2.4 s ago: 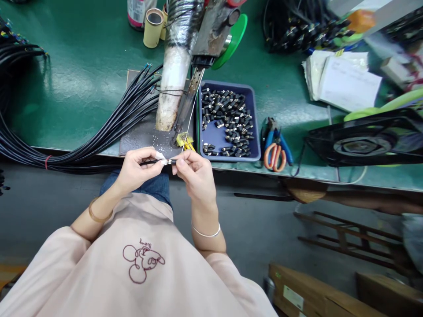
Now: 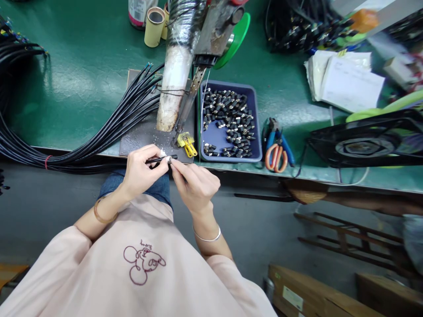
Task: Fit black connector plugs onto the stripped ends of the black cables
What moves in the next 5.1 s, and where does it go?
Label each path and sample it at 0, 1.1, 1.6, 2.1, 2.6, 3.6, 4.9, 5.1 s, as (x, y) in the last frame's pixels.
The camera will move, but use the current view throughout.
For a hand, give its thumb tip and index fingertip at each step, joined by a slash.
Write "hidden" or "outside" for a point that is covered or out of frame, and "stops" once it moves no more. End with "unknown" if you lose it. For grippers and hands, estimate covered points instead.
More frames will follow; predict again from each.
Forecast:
black cable with stripped end: (153, 160) (154, 151) (154, 149) (154, 148) (154, 152) (155, 152) (152, 170) (156, 183)
black connector plug: (173, 157) (177, 148) (178, 144) (176, 144) (176, 147) (178, 143) (176, 168) (176, 186)
thin silver solder wire: (202, 110) (189, 120) (190, 117) (192, 117) (190, 117) (190, 115) (188, 127) (187, 127)
left hand: (165, 158)/(159, 167) (172, 149)/(165, 152) (171, 145)/(165, 150) (170, 146)/(165, 151) (170, 149)/(165, 154) (169, 147)/(168, 153) (170, 170)/(169, 175) (170, 186)/(167, 191)
right hand: (172, 166)/(167, 161) (179, 154)/(177, 159) (179, 152)/(178, 157) (177, 155)/(176, 162) (178, 153)/(177, 158) (177, 151)/(176, 155) (180, 168)/(180, 170) (180, 169)/(181, 169)

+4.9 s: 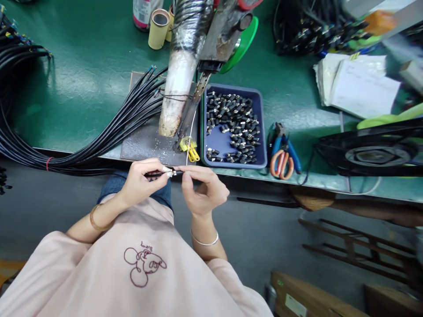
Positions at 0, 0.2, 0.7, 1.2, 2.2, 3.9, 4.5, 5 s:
black cable with stripped end: (153, 174) (156, 187) (119, 160) hidden hidden hidden hidden hidden
black connector plug: (178, 173) (177, 191) (135, 156) hidden hidden hidden hidden hidden
black cable with stripped end: hidden hidden hidden hidden (122, 139) (152, 168) (151, 174) (148, 178)
thin silver solder wire: (190, 132) (190, 132) (188, 134) (238, 184) (222, 103) (229, 123) stops
left hand: (171, 175)/(170, 180) (171, 190)/(168, 195) (133, 155)/(135, 156) (133, 125)/(133, 116) (123, 139)/(126, 125) (170, 171)/(165, 169) (167, 179)/(162, 176) (166, 184)/(161, 180)
right hand: (181, 173)/(182, 175) (182, 174)/(183, 175) (183, 174)/(183, 176) (234, 197)/(230, 187) (224, 142)/(227, 145) unknown

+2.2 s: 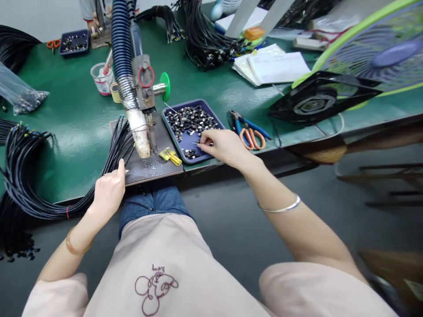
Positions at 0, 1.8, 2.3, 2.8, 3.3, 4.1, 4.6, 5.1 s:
black cable with stripped end: (122, 173) (150, 186) (151, 191) (150, 195) (154, 190) (159, 188) (152, 190) (157, 188)
thin silver solder wire: (182, 122) (185, 135) (185, 135) (185, 135) (185, 135) (192, 132) (187, 119) (169, 154)
left hand: (122, 172)/(121, 161) (163, 183)/(160, 183) (164, 190)/(161, 189) (166, 195)/(162, 193) (173, 192)/(169, 190) (174, 190)/(168, 186) (168, 190)/(161, 189) (175, 188)/(170, 183)

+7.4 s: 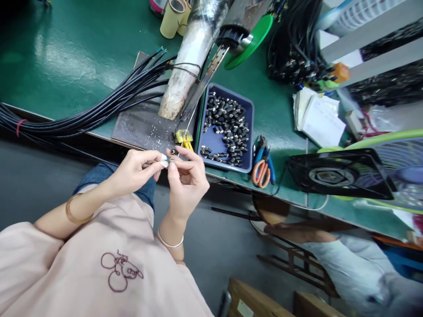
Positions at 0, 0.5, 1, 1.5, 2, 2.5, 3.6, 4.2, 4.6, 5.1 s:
black cable with stripped end: (151, 163) (153, 156) (155, 153) (155, 152) (153, 148) (155, 144) (157, 138) (156, 142) (153, 146) (151, 152)
black connector plug: (174, 157) (182, 157) (183, 149) (179, 151) (186, 146) (179, 140) (180, 133) (179, 138) (173, 146) (172, 149)
left hand: (165, 163)/(157, 177) (175, 161)/(165, 163) (176, 158)/(168, 158) (175, 156)/(168, 150) (175, 151)/(165, 153) (179, 147)/(169, 148) (180, 141)/(170, 139) (182, 147)/(170, 148) (179, 147)/(163, 154) (175, 156)/(162, 160)
right hand: (170, 162)/(168, 167) (180, 163)/(181, 163) (186, 153)/(186, 158) (178, 153)/(177, 159) (184, 153)/(182, 155) (178, 149)/(177, 155) (177, 140)/(178, 146) (178, 145)/(177, 151) (175, 149)/(176, 153) (177, 156)/(179, 159)

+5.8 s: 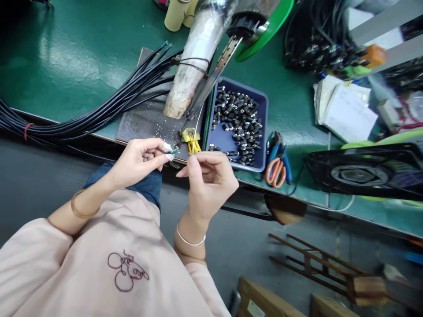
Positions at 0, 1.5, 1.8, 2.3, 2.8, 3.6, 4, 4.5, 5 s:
black cable with stripped end: (155, 155) (155, 157) (156, 160) (157, 156) (159, 149) (161, 139) (160, 142) stops
black connector plug: (178, 147) (180, 154) (183, 157) (181, 152) (183, 143) (186, 133) (183, 137) stops
thin silver solder wire: (196, 128) (197, 152) (194, 139) (190, 137) (185, 137) (184, 135) (185, 136) (193, 124) (193, 125)
left hand: (179, 159)/(170, 160) (175, 163)/(167, 160) (172, 163)/(168, 162) (173, 156)/(169, 160) (173, 148)/(169, 154) (180, 139)/(171, 142) (175, 141)/(171, 145) (180, 147)/(171, 149) (179, 145)/(170, 154)
right hand: (189, 157)/(187, 162) (215, 167)/(217, 160) (188, 157)/(193, 160) (182, 156)/(182, 160) (183, 151)/(182, 153) (185, 141)/(188, 148) (183, 145)/(185, 152) (187, 143)/(187, 148) (185, 146)/(184, 150)

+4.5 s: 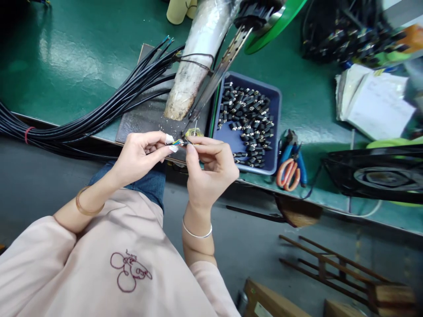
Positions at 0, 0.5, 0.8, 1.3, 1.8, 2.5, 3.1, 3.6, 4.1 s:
black cable with stripped end: (159, 147) (157, 145) (159, 142) (162, 138) (161, 141) (160, 155) (159, 158) (154, 160) (154, 162)
black connector plug: (186, 142) (185, 142) (186, 140) (188, 135) (185, 138) (191, 154) (186, 152) (179, 159) (180, 162)
thin silver solder wire: (196, 126) (195, 126) (196, 127) (196, 124) (199, 122) (206, 121) (207, 119) (203, 121) (207, 119)
left hand: (181, 150)/(172, 152) (180, 148)/(171, 157) (185, 145)/(177, 149) (187, 140)/(181, 144) (185, 144)/(175, 148) (178, 157)/(175, 160) (174, 158)/(174, 162) (178, 163)/(169, 168) (177, 168)/(166, 167)
right hand: (189, 146)/(189, 151) (187, 149)/(185, 153) (187, 146)/(185, 151) (188, 141)/(185, 147) (182, 146)/(182, 154) (187, 156)/(181, 158) (179, 160)/(178, 161) (173, 163)/(169, 167) (181, 166)/(172, 158)

